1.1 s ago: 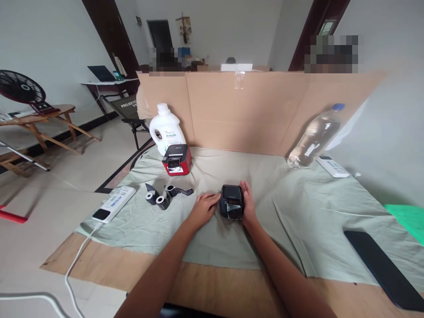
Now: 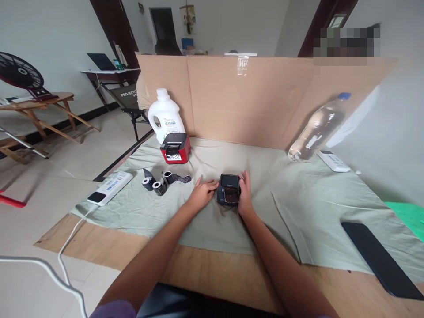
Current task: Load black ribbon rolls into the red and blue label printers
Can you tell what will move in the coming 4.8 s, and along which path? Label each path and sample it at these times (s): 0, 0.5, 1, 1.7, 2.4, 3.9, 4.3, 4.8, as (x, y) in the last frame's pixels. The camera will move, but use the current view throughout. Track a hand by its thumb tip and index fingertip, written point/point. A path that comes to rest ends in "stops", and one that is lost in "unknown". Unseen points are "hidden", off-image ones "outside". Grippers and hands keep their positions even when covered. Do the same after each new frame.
left hand: (212, 191)/(222, 185) (211, 192)/(223, 184) (214, 186)/(219, 179) (212, 188)/(215, 177) (213, 191)/(220, 183) (222, 185)/(226, 173) (223, 168)/(223, 166) (228, 177)/(230, 176)

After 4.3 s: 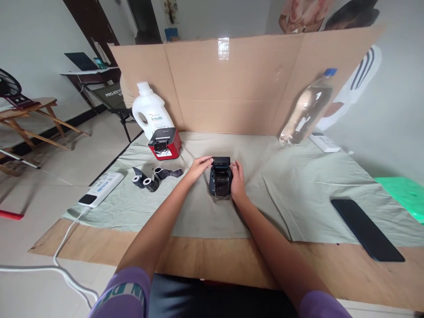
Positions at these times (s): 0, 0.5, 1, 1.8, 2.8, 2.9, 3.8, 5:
black ribbon roll: (222, 182) (222, 182) (220, 167) (145, 196) (155, 191) stops
black ribbon roll: (150, 185) (150, 185) (150, 185) (150, 185) (179, 166) (195, 168) (218, 177) (218, 178)
left hand: (213, 158)/(214, 157) (219, 167)/(222, 166) (220, 168)/(224, 158) (153, 195)/(144, 184) (188, 169)/(184, 159) (203, 172)/(197, 160) (223, 190)/(217, 178) (222, 190)/(221, 182)
right hand: (236, 165)/(235, 161) (236, 165)/(235, 161) (237, 165)/(235, 161) (237, 164)/(236, 162) (228, 158)/(225, 153) (218, 157)/(213, 156) (223, 165)/(219, 164) (224, 167)/(225, 164)

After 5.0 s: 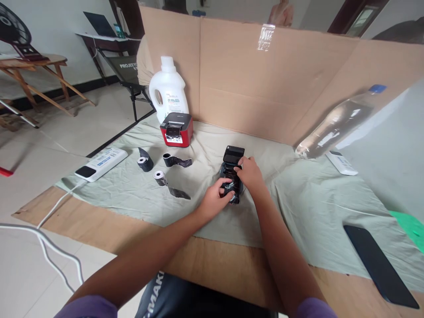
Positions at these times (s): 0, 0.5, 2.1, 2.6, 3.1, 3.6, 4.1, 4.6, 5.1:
dark blue label printer: (231, 174) (231, 174) (224, 177) (302, 161) (309, 171) stops
black ribbon roll: (160, 178) (160, 178) (160, 178) (160, 178) (160, 178) (160, 178) (160, 178) (152, 173) (153, 172)
black ribbon roll: (231, 178) (231, 181) (227, 184) (306, 170) (316, 179) stops
left hand: (234, 192)/(232, 183) (234, 199)/(231, 200) (221, 176)/(218, 170) (298, 161)/(292, 159) (309, 172)/(304, 173) (296, 176)/(294, 171) (165, 183)/(159, 171) (159, 176)/(154, 174) (148, 150)/(141, 144)
right hand: (237, 167)/(238, 165) (236, 163)/(242, 148) unknown

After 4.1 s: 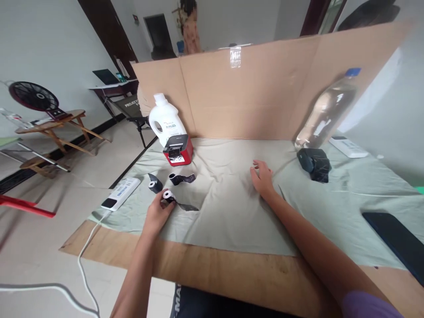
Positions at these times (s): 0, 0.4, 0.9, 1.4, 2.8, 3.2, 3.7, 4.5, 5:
red and black label printer: (178, 150) (178, 150) (178, 150) (179, 149) (238, 176) (239, 175) (239, 175) (238, 177) (233, 176)
left hand: (173, 201)/(167, 191) (168, 195)/(163, 194) (154, 175)/(148, 170) (168, 150)/(171, 151) (226, 186)/(221, 170) (224, 186)/(223, 172) (224, 186)/(225, 175) (219, 179)/(225, 177) (213, 181)/(223, 174)
right hand: (252, 168)/(252, 163) (253, 168)/(255, 162) (233, 167)/(232, 161) (178, 160)/(187, 140) (242, 193)/(256, 168) (242, 192)/(256, 168) (243, 192)/(255, 168) (243, 192)/(254, 168) (246, 167)/(239, 165)

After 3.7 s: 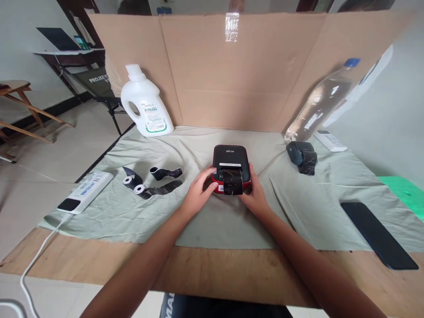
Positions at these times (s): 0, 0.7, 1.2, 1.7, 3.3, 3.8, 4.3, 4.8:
black ribbon roll: (141, 191) (141, 191) (141, 191) (141, 191) (141, 191) (156, 165) (231, 160) (228, 160)
black ribbon roll: (233, 181) (230, 180) (230, 180) (228, 168) (180, 157) stops
left hand: (216, 182)/(216, 170) (211, 175)/(216, 172) (204, 177)/(215, 169) (204, 180)/(214, 168) (211, 183)/(207, 164) unknown
right hand: (235, 188)/(249, 162) (236, 188)/(248, 162) (241, 161)/(233, 159) (236, 165)/(231, 164) (135, 178)/(133, 171) (160, 167)/(159, 163) (234, 159)/(237, 155) (231, 158)/(231, 157)

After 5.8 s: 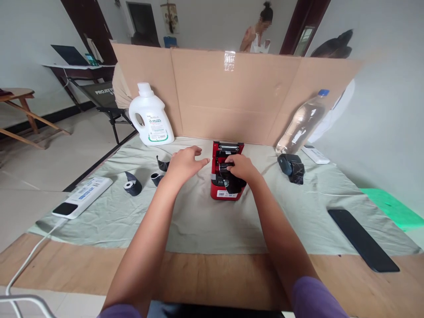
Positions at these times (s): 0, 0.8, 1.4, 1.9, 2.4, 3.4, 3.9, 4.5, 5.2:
red and black label printer: (227, 176) (230, 176) (229, 178) (229, 177) (229, 178) (228, 177) (228, 178) (222, 164) (155, 145)
black ribbon roll: (164, 165) (164, 165) (164, 165) (164, 165) (164, 165) (164, 165) (179, 168) stops
left hand: (209, 159)/(204, 153) (228, 185)/(231, 185) (217, 182)/(222, 174) (212, 177)/(218, 174) (212, 178)/(219, 173) (180, 160)/(179, 151) (181, 169)/(184, 165) (213, 163)/(211, 148) (146, 144)/(151, 137)
right hand: (230, 169)/(225, 165) (241, 144)/(241, 142) (241, 173)/(242, 161) (241, 173)/(241, 160) (243, 170)/(239, 165) (244, 172)/(240, 167) (243, 172)/(240, 167) (223, 182)/(234, 154) (155, 155)/(160, 138)

